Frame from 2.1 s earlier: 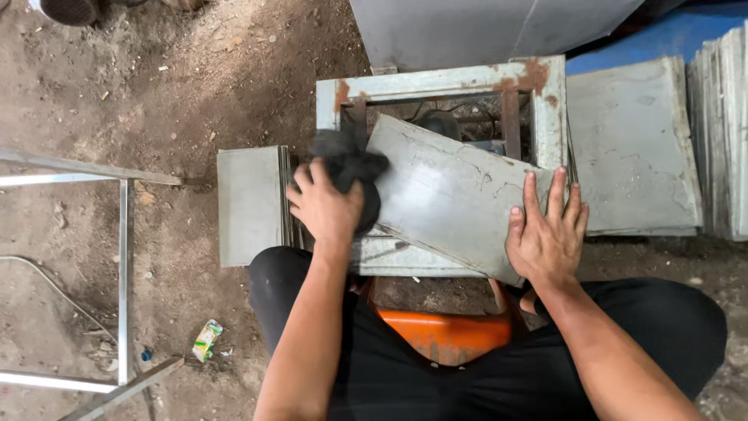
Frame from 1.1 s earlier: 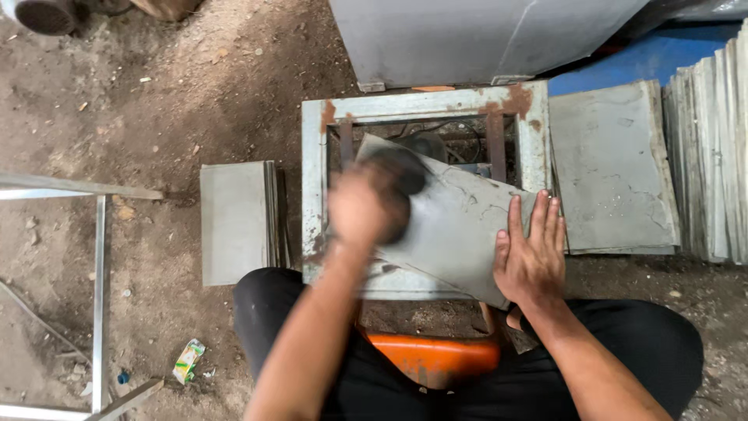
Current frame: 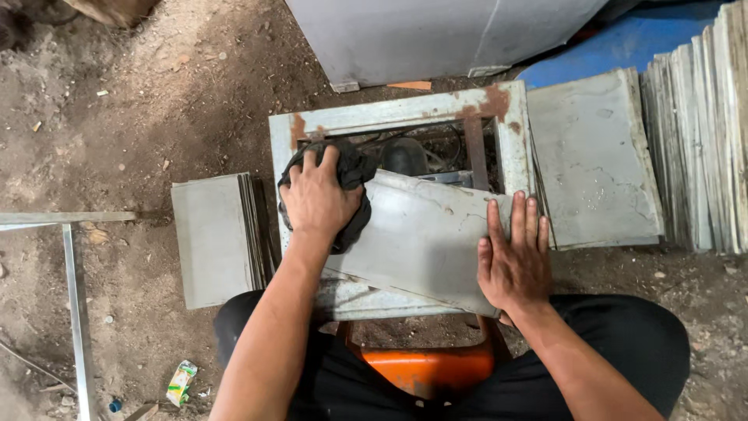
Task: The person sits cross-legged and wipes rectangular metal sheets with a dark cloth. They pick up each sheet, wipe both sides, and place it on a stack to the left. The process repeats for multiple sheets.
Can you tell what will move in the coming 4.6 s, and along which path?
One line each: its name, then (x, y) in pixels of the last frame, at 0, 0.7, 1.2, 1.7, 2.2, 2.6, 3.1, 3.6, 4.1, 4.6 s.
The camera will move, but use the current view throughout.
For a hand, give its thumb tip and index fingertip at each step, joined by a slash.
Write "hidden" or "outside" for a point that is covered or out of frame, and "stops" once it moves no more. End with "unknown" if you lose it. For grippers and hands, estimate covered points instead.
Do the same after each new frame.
dark cloth rag: (331, 193) (345, 204) (334, 193) (335, 182) (321, 185) (333, 197) (405, 250) (436, 268) (203, 291) (254, 278)
grey rectangular metal sheet: (421, 240) (415, 235) (416, 237) (414, 237) (418, 238) (422, 239) (414, 237) (413, 234) (428, 208) (451, 231)
left hand: (360, 199)/(342, 164) (404, 200)/(397, 183) (390, 194)/(385, 188) (390, 189)/(388, 177) (349, 182)/(338, 165) (356, 190)/(349, 180) (413, 259)/(406, 239) (458, 315)/(452, 284) (175, 266)/(171, 263) (238, 245)/(233, 237)
right hand: (485, 238)/(494, 201) (483, 240)/(495, 204) (485, 239)/(495, 202) (483, 236)/(494, 199) (487, 237)/(497, 199) (489, 238)/(498, 198) (489, 239)/(496, 197) (486, 237)/(494, 196) (338, 195)/(377, 148) (444, 302)/(436, 268)

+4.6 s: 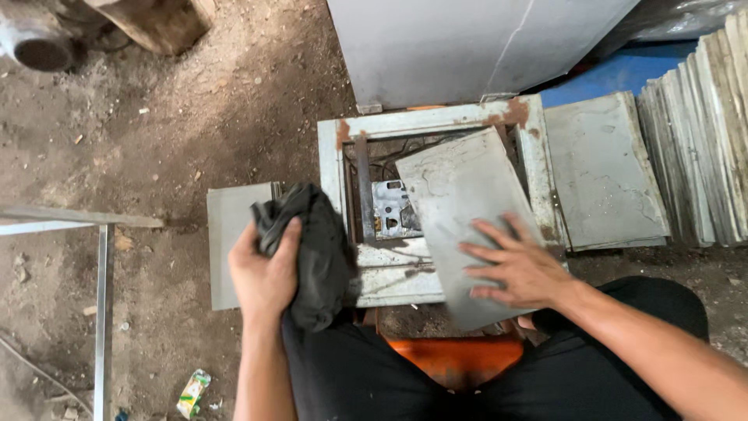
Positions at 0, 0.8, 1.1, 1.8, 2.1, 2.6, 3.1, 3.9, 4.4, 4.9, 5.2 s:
dark cloth rag: (307, 255) (409, 223) (388, 207) (370, 193) (368, 229) (387, 235) (391, 241) (419, 246) (421, 225) (416, 208) (381, 223)
grey rectangular metal sheet: (477, 228) (497, 214) (500, 214) (492, 227) (511, 245) (507, 242) (504, 239) (504, 235) stops
left hand: (296, 223)/(290, 218) (462, 219)/(459, 213) (414, 211)/(405, 194) (377, 178)/(360, 157) (381, 214)/(367, 197) (420, 237)/(413, 212) (425, 243)/(417, 224) (468, 273)/(468, 255) (464, 242)/(465, 218) (469, 212)/(459, 188) (402, 219)/(387, 192)
right hand: (472, 293)/(462, 264) (523, 228)/(548, 194) (523, 229)/(546, 196) (521, 233)/(534, 190) (473, 230)/(492, 185) (454, 232)/(473, 190) (457, 224)/(476, 185) (497, 205)/(494, 184) (511, 207)/(499, 192) stops

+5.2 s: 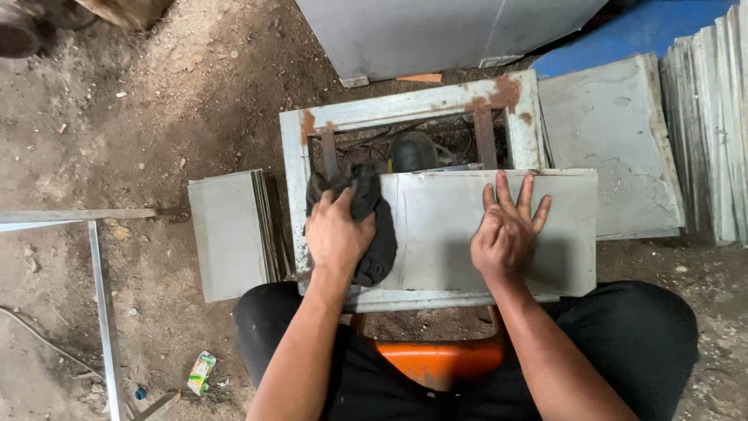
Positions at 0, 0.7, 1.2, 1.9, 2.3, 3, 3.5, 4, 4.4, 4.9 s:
dark cloth rag: (356, 222) (270, 288) (229, 274) (475, 245) (391, 233) (489, 254) (425, 215) (373, 166) (363, 362) (344, 203)
grey rectangular metal sheet: (489, 232) (493, 219) (443, 221) (441, 212) (436, 200) (436, 193) (435, 192) (437, 193) (434, 195) (445, 261)
left hand: (380, 218)/(362, 188) (249, 264)/(242, 255) (202, 246)/(190, 233) (514, 292)/(508, 250) (441, 256)/(427, 240) (512, 288)/(504, 254) (476, 237)/(462, 208) (425, 179)/(407, 161) (370, 361)/(367, 320) (397, 208)/(369, 186)
right hand: (497, 208)/(486, 189) (577, 173)/(610, 163) (535, 295)/(507, 292) (525, 192)/(554, 163) (525, 195)/(556, 171) (522, 193)/(554, 169) (521, 195)/(555, 167) (523, 194)/(556, 170) (502, 168)/(557, 138) (516, 226)/(570, 221)

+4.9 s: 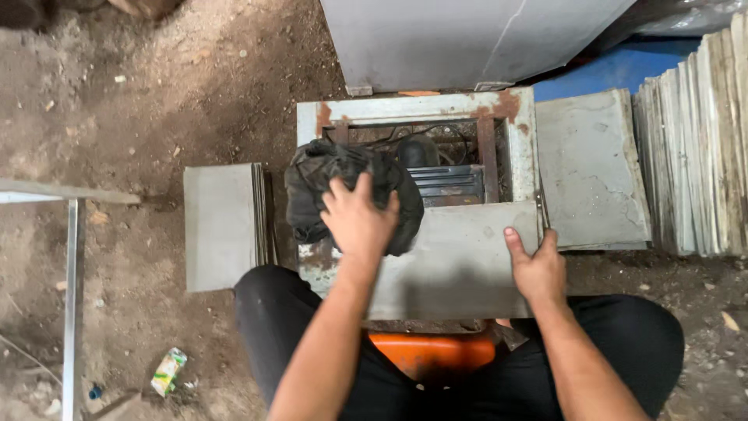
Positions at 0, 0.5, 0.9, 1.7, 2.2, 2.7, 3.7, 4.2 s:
dark cloth rag: (351, 193) (354, 210) (454, 204) (330, 190) (123, 205) (355, 204) (385, 227) (426, 239)
grey rectangular metal sheet: (438, 261) (437, 259) (438, 258) (433, 247) (428, 214) (444, 171) (461, 201) (456, 207)
left hand: (401, 202)/(375, 179) (379, 227)/(365, 202) (483, 231)/(480, 198) (318, 204)/(306, 177) (96, 201)/(40, 182) (378, 204)/(357, 170) (416, 248)/(408, 224) (448, 264)/(442, 243)
right hand: (508, 228)/(555, 229) (520, 227)/(536, 236) (520, 226)/(537, 239) (519, 198)/(554, 204) (372, 274)/(373, 220) (497, 185)/(536, 176) (501, 213)/(536, 207) (498, 213)/(535, 208)

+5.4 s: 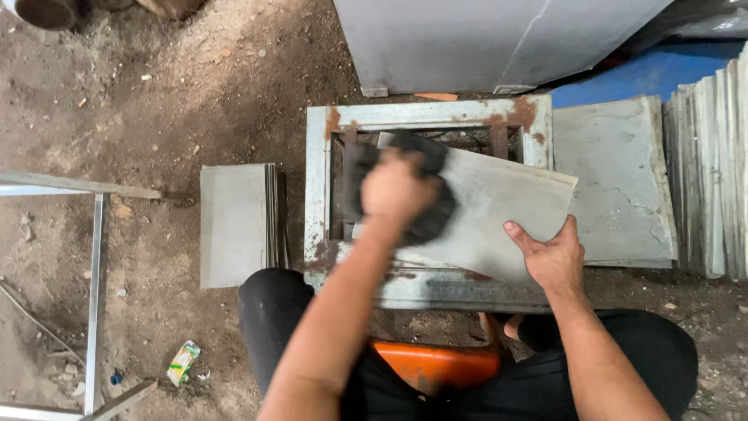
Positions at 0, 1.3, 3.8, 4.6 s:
dark cloth rag: (403, 189) (453, 198) (450, 225) (450, 225)
grey rectangular metal sheet: (465, 210) (494, 238) (534, 144) (233, 226)
left hand: (434, 188)/(422, 168) (521, 204)/(515, 191) (357, 235)/(369, 213) (216, 271)/(215, 275)
right hand: (507, 226)/(546, 218) (532, 209)/(546, 184) outside (478, 139)/(482, 137)

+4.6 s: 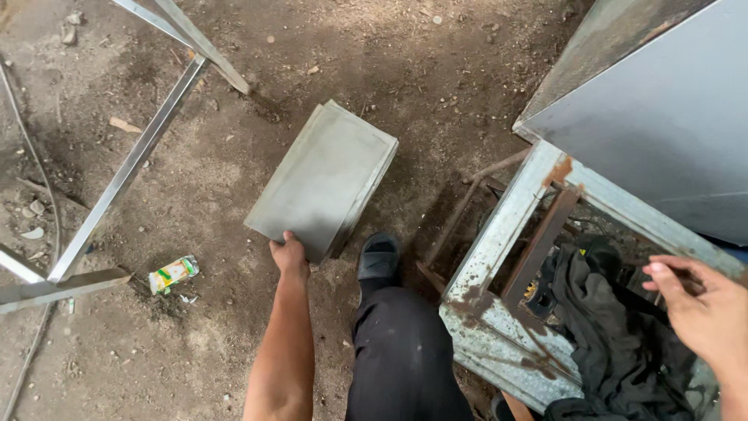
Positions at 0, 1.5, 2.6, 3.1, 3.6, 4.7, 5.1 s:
grey rectangular metal sheet: (321, 178) (354, 178) stops
stained grey rectangular metal sheet: hidden (717, 362) (711, 361) (686, 348) (730, 356) (693, 344) outside
left hand: (283, 216)/(272, 216) outside outside/(579, 396) (546, 409)/(560, 391) (737, 381)/(693, 350) (681, 364)/(624, 329) outside
right hand: (658, 265)/(655, 263) (636, 392)/(688, 413) (713, 347)/outside (684, 330)/outside (689, 323)/outside (710, 362)/outside outside

